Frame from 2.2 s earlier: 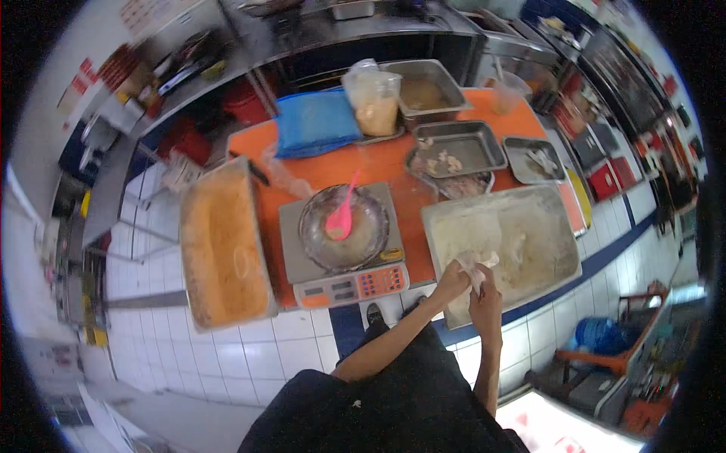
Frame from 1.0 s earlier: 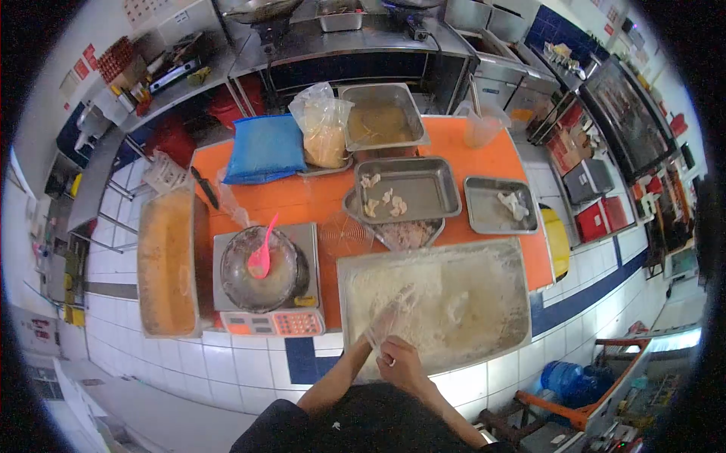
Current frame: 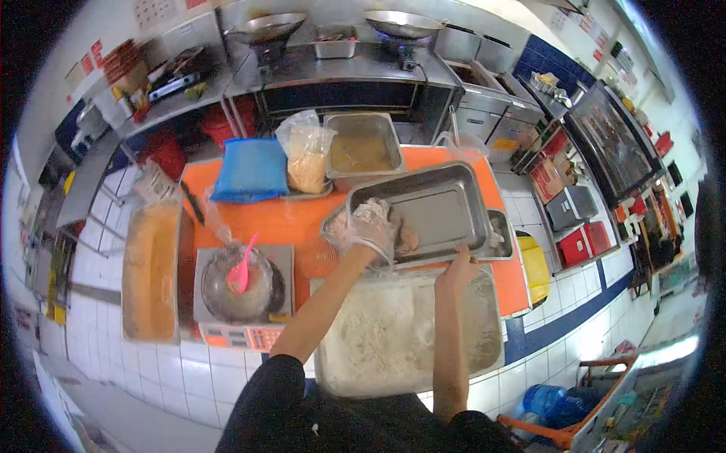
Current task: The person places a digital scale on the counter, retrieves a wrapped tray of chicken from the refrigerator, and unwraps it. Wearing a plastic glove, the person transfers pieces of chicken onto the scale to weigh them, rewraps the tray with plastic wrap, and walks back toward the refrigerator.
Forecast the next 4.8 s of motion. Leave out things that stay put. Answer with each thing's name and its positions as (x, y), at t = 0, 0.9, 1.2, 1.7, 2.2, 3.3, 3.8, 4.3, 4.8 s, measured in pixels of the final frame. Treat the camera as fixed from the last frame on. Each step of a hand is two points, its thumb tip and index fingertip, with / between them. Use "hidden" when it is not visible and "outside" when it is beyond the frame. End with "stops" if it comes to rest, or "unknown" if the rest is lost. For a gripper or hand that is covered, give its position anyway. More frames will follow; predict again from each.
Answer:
shallow steel tray: (420, 213) (464, 319) (459, 307) (483, 321) (536, 330) (506, 297) (525, 287) (519, 294) (519, 294)
steel tray of raw chicken: (336, 230) (336, 230) (336, 230) (336, 230) (336, 230) (379, 229) (422, 195) (408, 328) (411, 349)
clear plastic wrap: (336, 230) (336, 230) (336, 230) (336, 230) (336, 230) (379, 229) (422, 195) (408, 328) (411, 349)
small handful of raw chicken pieces: (399, 238) (442, 329) (427, 343) (240, 282) (235, 277) stops
left hand: (399, 212)/(388, 202) (441, 357)/(441, 347) (429, 368)/(428, 363) (236, 280)/(233, 271) (341, 244)/(345, 231) (404, 202)/(409, 198) (410, 177)/(418, 154) (371, 289)/(372, 279) (360, 352)/(355, 344)
right hand: (461, 241)/(462, 244) (511, 339)/(508, 333) (494, 340)/(492, 334) (507, 364)/(510, 357) (541, 363)/(540, 357) (525, 319)/(513, 321) (541, 296)/(542, 290) (460, 312)/(448, 309) (461, 342)/(450, 332)

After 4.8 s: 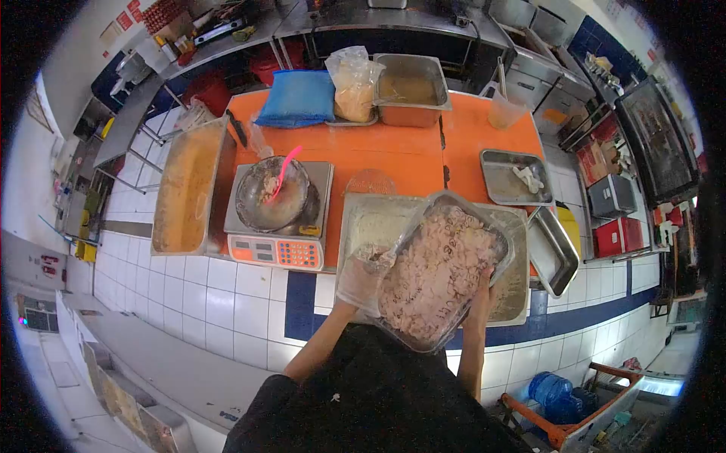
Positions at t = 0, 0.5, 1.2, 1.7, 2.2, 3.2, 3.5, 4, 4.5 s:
steel tray of raw chicken: (440, 272) (439, 283) (436, 287) (441, 290) (456, 260) (416, 276) (426, 274) (439, 267) (447, 285)
clear plastic wrap: (440, 272) (439, 283) (436, 287) (441, 290) (456, 259) (416, 276) (428, 275) (445, 263) (463, 269)
left hand: (389, 257)/(385, 250) (395, 258)/(401, 244) (385, 261)/(381, 252) (374, 281)/(380, 274) (413, 314)/(426, 307) (415, 356)/(421, 346) (403, 349)/(414, 338) (409, 352)/(422, 334) (354, 344)/(367, 335)
right hand: (492, 266)/(481, 261) (486, 282)/(482, 279) (486, 286)/(479, 283) (495, 297)/(483, 292) (502, 271)/(496, 266) (468, 256)/(468, 251) (488, 263)/(476, 261) (459, 310)/(459, 297) (471, 338)/(482, 309)

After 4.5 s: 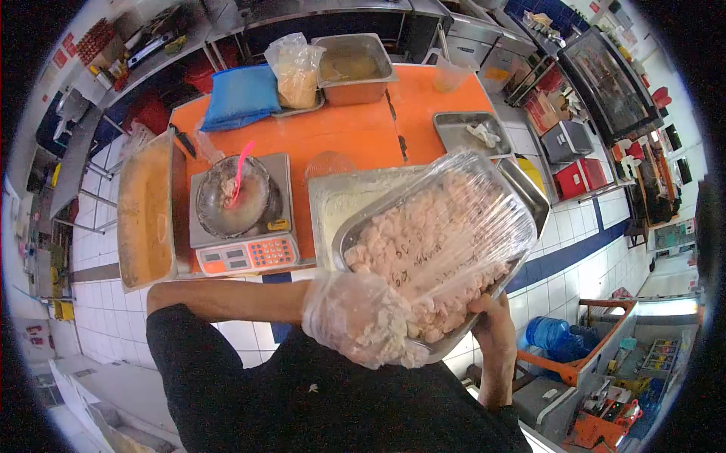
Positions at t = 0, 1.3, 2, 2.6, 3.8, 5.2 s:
steel tray of raw chicken: (433, 255) (431, 243) (362, 207) (372, 214) (359, 199) (370, 225)
clear plastic wrap: (445, 236) (423, 200) (326, 166) (371, 156) (355, 143) (364, 164)
left hand: (358, 336)/(367, 323) (415, 282)/(417, 242) (312, 187)/(311, 164) (217, 183)/(213, 165) (285, 182)/(286, 160) (359, 248)/(360, 233)
right hand: (472, 301)/(474, 271) (441, 272)/(449, 267) (396, 230)/(395, 235) (396, 239)/(395, 240) (391, 224)/(384, 212) (404, 243)/(396, 246)

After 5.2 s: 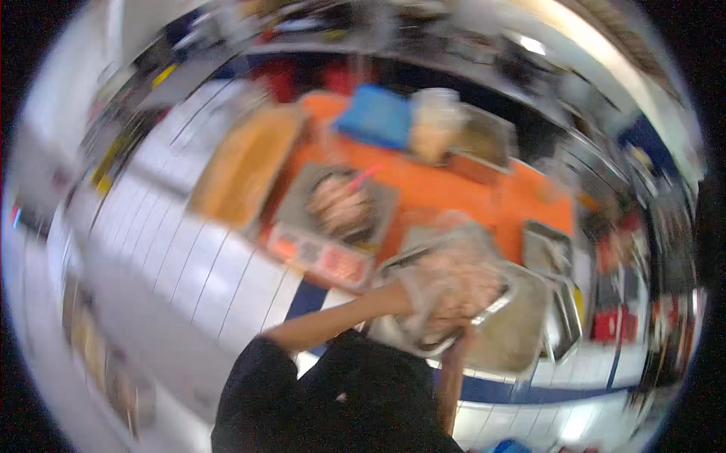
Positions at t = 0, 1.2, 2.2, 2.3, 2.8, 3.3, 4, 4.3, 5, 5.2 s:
steel tray of raw chicken: (442, 289) (439, 289) (440, 298) (439, 298) (445, 296) (443, 295) (431, 299) (428, 303) (435, 302) (440, 302)
clear plastic wrap: (463, 238) (452, 235) (450, 242) (450, 242) (458, 243) (456, 239) (440, 240) (427, 237) (441, 239) (447, 248)
left hand: (433, 303)/(438, 292) (327, 212)/(336, 195) (434, 287)/(442, 274) (433, 284)/(441, 269) (342, 200)/(344, 169) (434, 318)/(447, 294) (441, 305)/(455, 285) (439, 299)/(452, 280) (417, 283)/(427, 262) (374, 228)/(387, 204)

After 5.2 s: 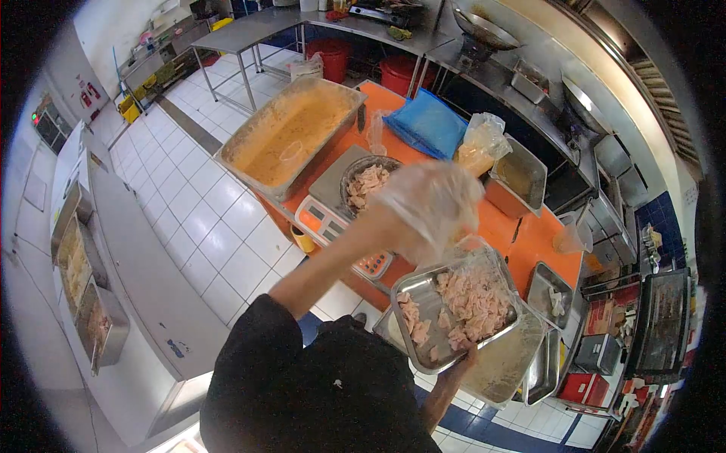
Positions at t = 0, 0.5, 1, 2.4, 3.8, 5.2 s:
clear plastic wrap: (476, 263) (482, 266) stops
left hand: (447, 221)/(463, 204) (410, 178)/(424, 146) (455, 325)/(455, 314) (465, 308)/(479, 299) (443, 315)/(446, 304) (422, 171)/(426, 147)

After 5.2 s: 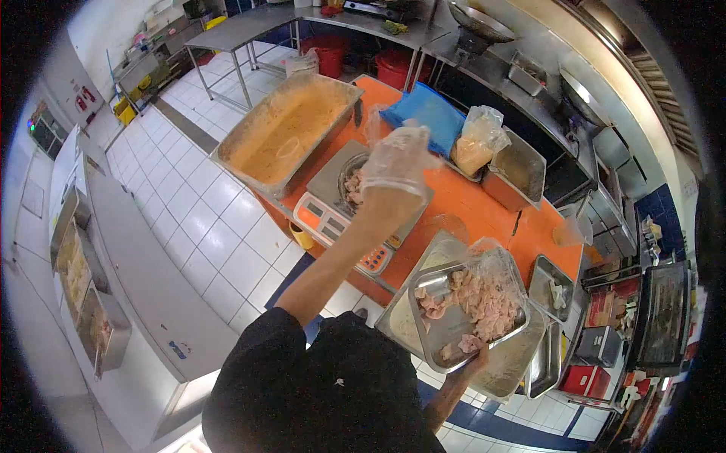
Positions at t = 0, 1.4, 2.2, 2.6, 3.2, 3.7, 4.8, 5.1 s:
steel tray of raw chicken: (470, 311) (474, 314) (475, 315) (476, 315) (473, 317) (476, 326) (528, 350) (532, 344)
clear plastic wrap: (491, 262) (497, 267) (501, 267) (504, 267) (499, 270) (508, 282) (553, 319) (585, 341)
left hand: (425, 165)/(429, 142) (463, 342)/(462, 326) (429, 176)/(449, 162) (375, 163)/(375, 158) (392, 159)/(413, 136) (489, 315)/(500, 313) (546, 290)/(535, 289) (569, 349)/(569, 340)
right hand: (482, 338)/(472, 337) (487, 342)/(478, 331) (485, 341)/(477, 340) (487, 342)/(478, 341) (484, 345)/(475, 345) (483, 355)/(474, 352) (530, 376)/(526, 375) (535, 365)/(532, 362)

